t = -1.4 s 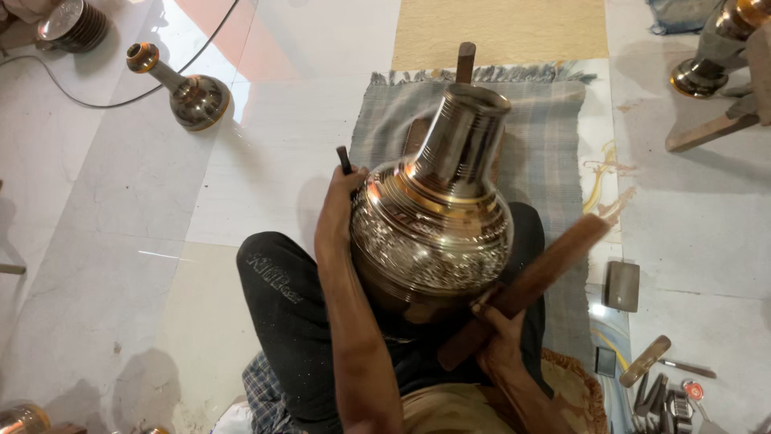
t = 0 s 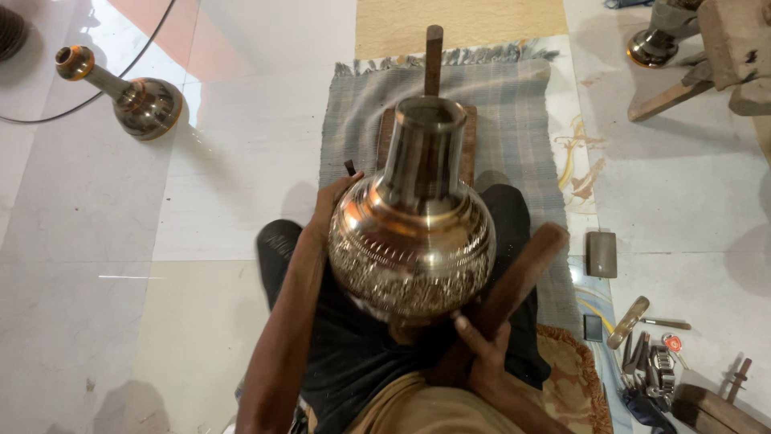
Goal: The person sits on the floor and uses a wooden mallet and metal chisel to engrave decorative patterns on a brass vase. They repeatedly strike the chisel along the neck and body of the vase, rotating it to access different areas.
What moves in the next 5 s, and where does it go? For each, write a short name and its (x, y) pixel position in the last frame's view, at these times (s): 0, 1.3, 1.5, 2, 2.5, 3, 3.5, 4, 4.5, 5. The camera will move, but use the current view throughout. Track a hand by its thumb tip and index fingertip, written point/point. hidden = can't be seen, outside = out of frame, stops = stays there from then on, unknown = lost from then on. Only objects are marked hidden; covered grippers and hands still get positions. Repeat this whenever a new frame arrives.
engraved brass vase: (413, 229) (417, 190) (417, 193) (424, 187) (434, 193) (448, 187) (444, 196) stops
wooden mallet stick: (501, 301) (545, 285) (514, 288) (530, 276) (528, 240) (522, 171) (505, 124) (517, 121) (497, 151) (498, 161)
dark metal chisel: (351, 170) (300, 206) (270, 256) (341, 158) (475, 174) (495, 179) (481, 179) (478, 180) stops
left hand: (355, 172)/(372, 173) (311, 204)/(313, 219) (302, 253)/(276, 261) (357, 192)/(356, 178) (457, 192)/(478, 164) (452, 192)/(494, 160) (452, 188)/(481, 164) (450, 190)/(478, 169) (446, 190)/(480, 171) (441, 192)/(478, 174)
right hand: (462, 318)/(464, 299) (506, 301)/(510, 295) (492, 309)/(493, 302) (505, 295)/(507, 282) (515, 281)/(533, 278) (555, 242)/(566, 219) (550, 195)/(559, 179) (558, 200)/(552, 177) (553, 220)/(550, 189) (551, 228)/(544, 202)

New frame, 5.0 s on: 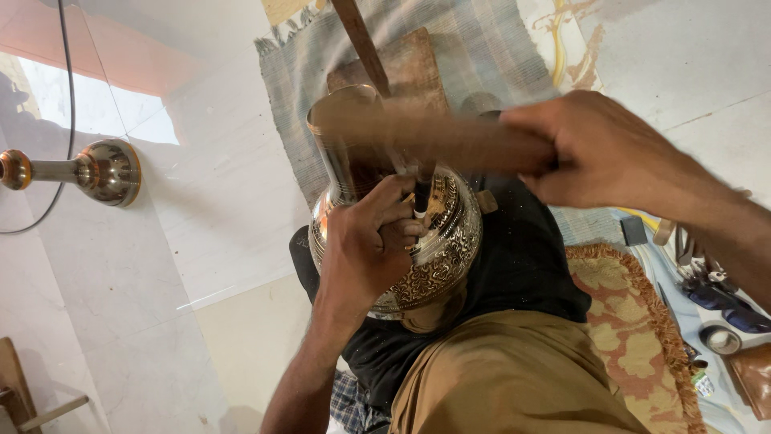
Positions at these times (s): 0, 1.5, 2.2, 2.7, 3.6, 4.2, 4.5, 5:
wooden mallet stick: (440, 137) (438, 133) (475, 68) (432, 134) (460, 127) (463, 158) (496, 112) (513, 80)
left hand: (386, 220)/(415, 182) (389, 223)/(412, 176) (383, 224)/(407, 182) (382, 226)/(406, 185) (388, 235)/(407, 186) (393, 234)/(415, 196) (394, 241)/(418, 199) (392, 233)/(409, 185)
right hand: (528, 189)/(510, 158) (524, 178)/(506, 153) (493, 158)/(497, 132) (513, 188)/(512, 162) (515, 192)/(511, 159) (530, 207)/(529, 193) (516, 206)/(520, 193) (515, 160)/(519, 151)

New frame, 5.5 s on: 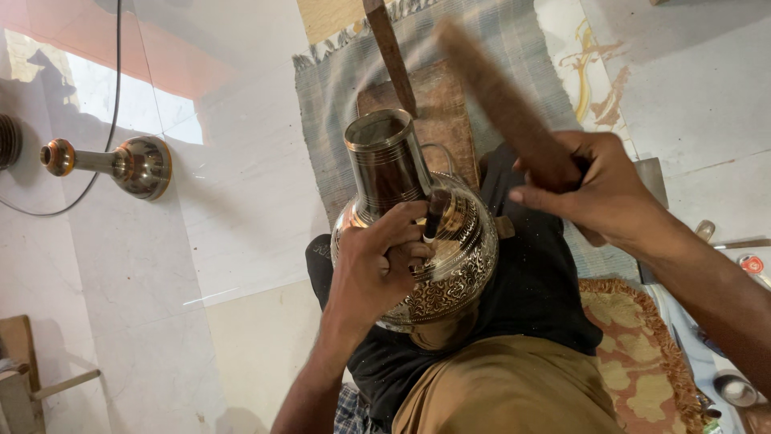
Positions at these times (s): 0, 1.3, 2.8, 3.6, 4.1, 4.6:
wooden mallet stick: (516, 118) (577, 157) (562, 139) (511, 190) (523, 201) (541, 211)
right hand: (523, 200)/(529, 178) (584, 241)/(588, 229) (567, 214)/(577, 206) (576, 240)/(584, 229) (599, 247)/(594, 228) (594, 264)/(592, 233)

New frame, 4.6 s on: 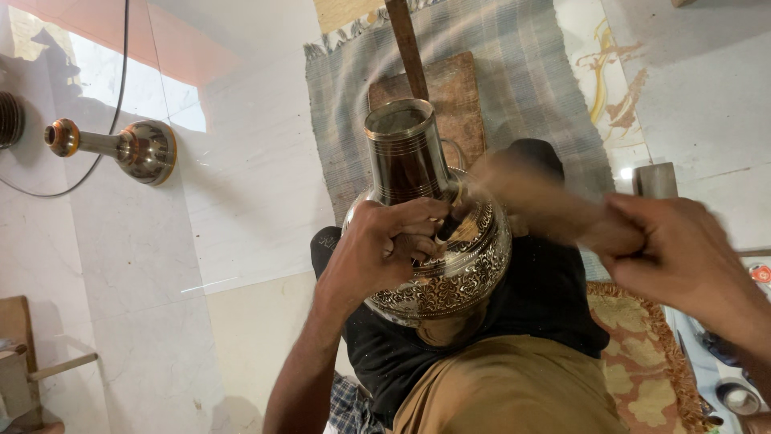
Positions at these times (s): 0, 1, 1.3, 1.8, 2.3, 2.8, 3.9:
wooden mallet stick: (554, 207) (646, 127) (549, 196) (599, 239) (577, 180) (578, 156) (554, 183)
dark metal chisel: (452, 222) (453, 212) (443, 212) (426, 214) (439, 216) (440, 216) (445, 222)
left hand: (404, 244)/(443, 209) (419, 243)/(445, 205) (421, 238)/(437, 206) (418, 245)/(426, 208) (396, 240)/(429, 208) (396, 238)/(429, 207) (400, 242)/(434, 215)
right hand: (607, 264)/(606, 232) (580, 207)/(589, 206) (612, 253)/(611, 231) (590, 296)/(565, 224) (605, 276)/(617, 201) (639, 238)/(613, 163) (593, 263)/(587, 180)

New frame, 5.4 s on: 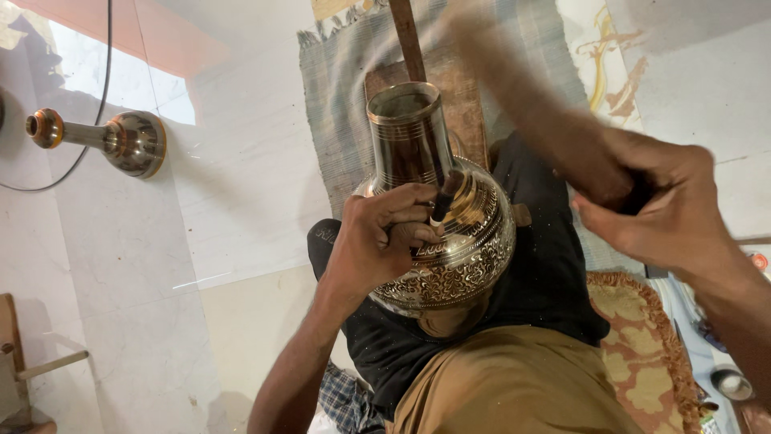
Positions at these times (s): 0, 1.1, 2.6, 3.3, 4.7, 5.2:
wooden mallet stick: (545, 111) (486, 164) (501, 184) (521, 182) (521, 142) (518, 174)
dark metal chisel: (445, 201) (424, 210) (434, 217) (433, 209) stops
left hand: (404, 224)/(435, 191) (397, 236)/(419, 204) (399, 245)/(428, 206) (394, 232)/(426, 198) (397, 235)/(417, 202) (385, 230)/(418, 207)
right hand: (591, 211)/(584, 141) (561, 199)/(547, 160) (577, 233)/(566, 170) (598, 233)/(564, 172) (564, 219)/(555, 138) (580, 233)/(544, 161)

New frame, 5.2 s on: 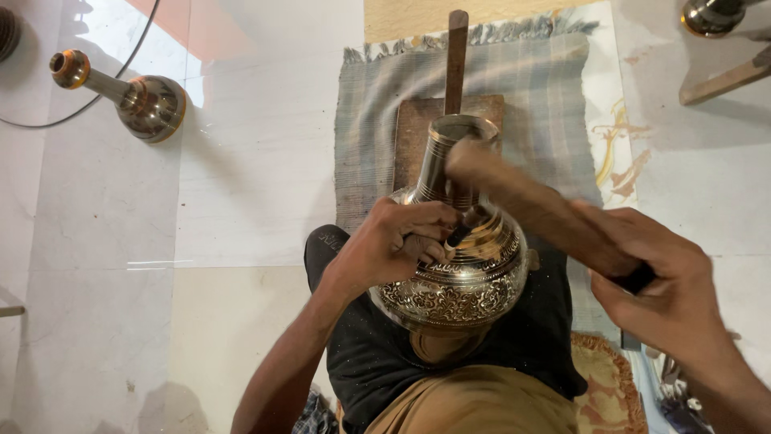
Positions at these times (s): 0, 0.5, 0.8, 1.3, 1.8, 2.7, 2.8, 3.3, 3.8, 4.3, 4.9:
engraved brass vase: (449, 245) (442, 242) (440, 245) (448, 243) (452, 242) (464, 244) (465, 241) (462, 236) (454, 240) stops
wooden mallet stick: (548, 217) (568, 236) (626, 222) (621, 209) (565, 225) (545, 217) (553, 178) (590, 166) (525, 171) (571, 158) (511, 199)
left hand: (413, 237)/(455, 222) (418, 239)/(459, 222) (415, 236)/(461, 228) (422, 238)/(463, 211) (425, 241)/(459, 213) (426, 231)/(461, 208) (426, 227)/(462, 207) (426, 228)/(462, 203) (428, 233)/(464, 207) (433, 238)/(466, 213) (431, 235)/(472, 216)
right hand: (593, 282)/(576, 210) (621, 298)/(602, 229) (614, 294)/(642, 227) (615, 279)/(634, 228) (624, 295)/(594, 225) (569, 316)/(589, 282) (564, 291)/(579, 263) (591, 271)/(599, 246) (579, 268)/(587, 241) (584, 277)/(590, 252) (578, 281)/(585, 258)

